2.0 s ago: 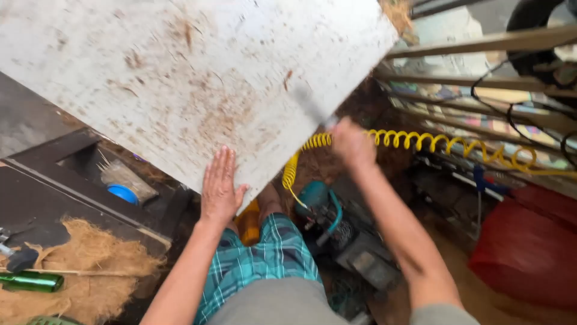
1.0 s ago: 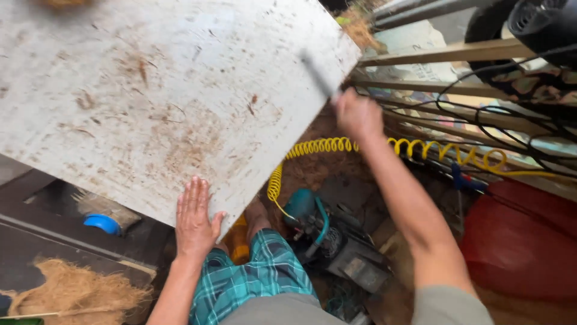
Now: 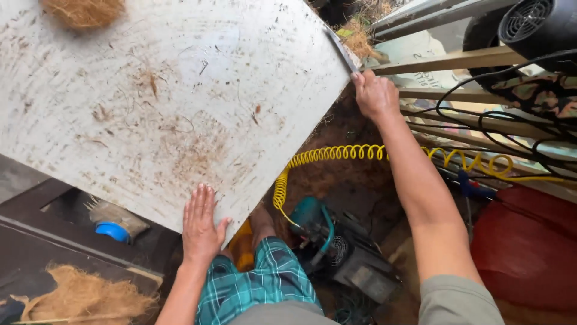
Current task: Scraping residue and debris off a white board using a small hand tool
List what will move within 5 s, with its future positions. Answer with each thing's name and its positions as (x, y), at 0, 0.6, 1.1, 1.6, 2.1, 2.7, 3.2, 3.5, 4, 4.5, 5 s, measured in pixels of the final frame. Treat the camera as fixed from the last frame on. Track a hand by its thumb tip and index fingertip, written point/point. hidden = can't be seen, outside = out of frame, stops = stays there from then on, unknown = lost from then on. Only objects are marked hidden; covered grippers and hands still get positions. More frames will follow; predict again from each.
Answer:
black-handled knife: (350, 64) (306, 146) (280, 172) (282, 169) (342, 102) (321, 122) (313, 129) (322, 170) (316, 195) (282, 229) (331, 162)
right hand: (356, 74)/(365, 86) (312, 155)/(303, 165) (292, 181)/(297, 186) (290, 178)/(299, 181) (344, 131)/(349, 113) (327, 145)/(327, 125) (319, 154)/(318, 133) (322, 187)/(325, 170) (314, 212)/(315, 195) (285, 245)/(283, 234) (335, 165)/(332, 171)

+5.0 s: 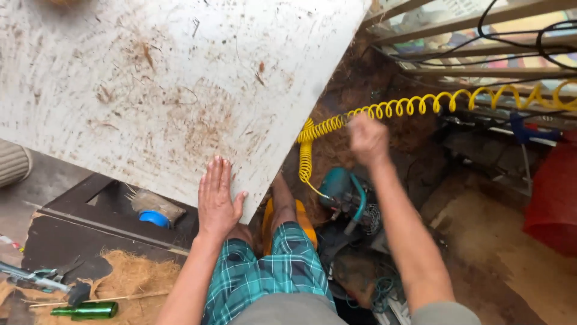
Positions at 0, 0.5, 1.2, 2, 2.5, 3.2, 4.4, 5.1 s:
black-handled knife: (350, 119) (357, 121) (232, 177) (281, 61) outside outside (200, 200) (213, 149)
left hand: (246, 194)/(228, 162) (239, 192)/(224, 164) (263, 210)/(242, 181) (306, 115)/(293, 69) (326, 58)/(318, 7) (328, 58)/(317, 5) (208, 210)/(183, 197) (228, 164)/(202, 143)
right hand: (354, 122)/(352, 129) (361, 141)/(354, 121) (263, 194)/(246, 181) (307, 91)/(297, 74) (335, 34)/(324, 10) outside (225, 213)/(205, 200) (241, 167)/(223, 151)

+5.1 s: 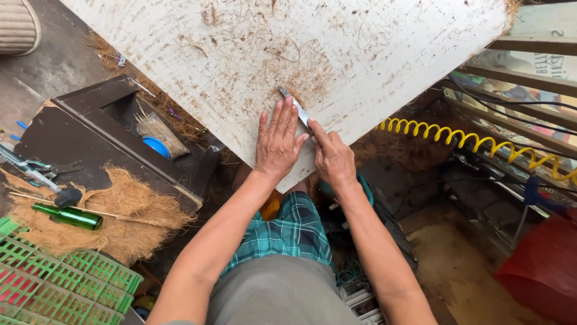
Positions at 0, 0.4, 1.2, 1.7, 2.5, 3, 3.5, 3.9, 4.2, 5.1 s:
black-handled knife: (303, 116) (335, 90) (389, 50) outside outside (433, 164) (245, 143) (254, 118) (293, 72) outside
left hand: (312, 135)/(298, 106) (341, 109)/(330, 78) (378, 75)/(382, 35) (379, 74)/(379, 36) (377, 75)/(380, 36) (373, 84)/(380, 44) (231, 144)/(212, 119) (254, 136)/(247, 116) (292, 100)/(292, 67) outside
right hand: (319, 142)/(311, 121) (344, 117)/(339, 96) (397, 77)/(399, 52) (457, 9)/outside outside (431, 187)/(429, 174) (259, 158)/(242, 144) (268, 141)/(252, 121) (303, 99)/(298, 77) outside

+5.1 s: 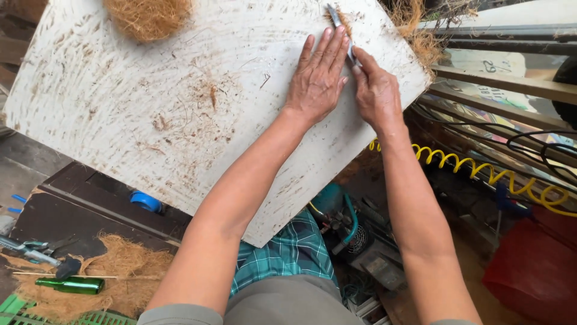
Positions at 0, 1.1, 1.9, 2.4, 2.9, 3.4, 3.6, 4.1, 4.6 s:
black-handled knife: (348, 47) (318, 167) (198, 176) (268, 87) (376, 2) (374, 41) (327, 128) (218, 238) (242, 182)
left hand: (349, 77)/(349, 37) (314, 191)/(318, 162) (214, 195)/(189, 170) (285, 105)/(263, 72) (385, 16)/outside (378, 96)/(383, 55) (328, 170)/(338, 145) (230, 256)/(212, 232) (255, 197)/(243, 168)
right hand: (355, 70)/(355, 48) (324, 189)/(325, 168) (219, 194)/(203, 178) (280, 109)/(276, 90) (385, 18)/outside (377, 78)/(379, 48) (338, 160)/(337, 137) (230, 248)/(218, 235) (258, 196)/(246, 180)

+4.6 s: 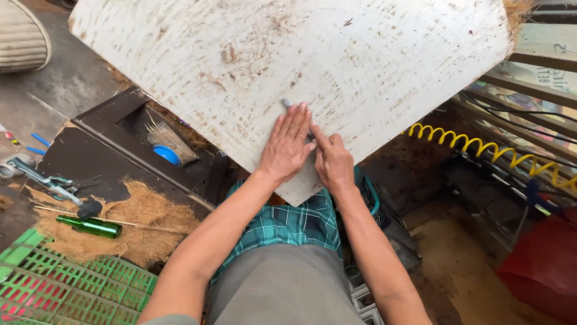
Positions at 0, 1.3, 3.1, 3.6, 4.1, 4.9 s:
black-handled knife: (306, 128) (477, 45) outside outside (366, 154) (308, 141)
left hand: (317, 144)/(310, 113) (431, 59)/(465, 16) outside outside (289, 161)/(292, 138) (307, 141)/(303, 135)
right hand: (318, 145)/(310, 126) (487, 56)/(485, 36) outside outside (371, 174)/(369, 158) (317, 155)/(311, 146)

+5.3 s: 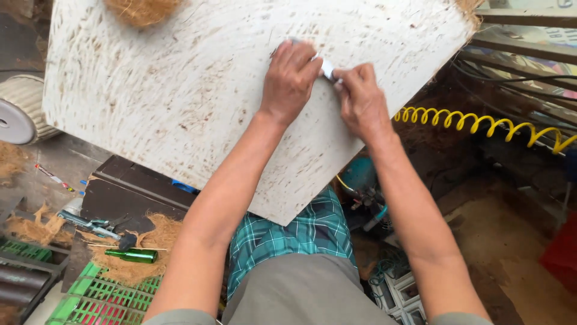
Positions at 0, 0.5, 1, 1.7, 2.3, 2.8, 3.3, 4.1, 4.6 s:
black-handled knife: (328, 70) outside (382, 62) (265, 214) (303, 129) outside (409, 12) (274, 212) (299, 161)
right hand: (339, 86)/(337, 75) outside (392, 69)/(390, 58) (280, 222)/(269, 215) (319, 146)/(309, 135) (398, 17)/(398, 3) (421, 1)/outside (289, 223)/(279, 213) (317, 175)/(305, 163)

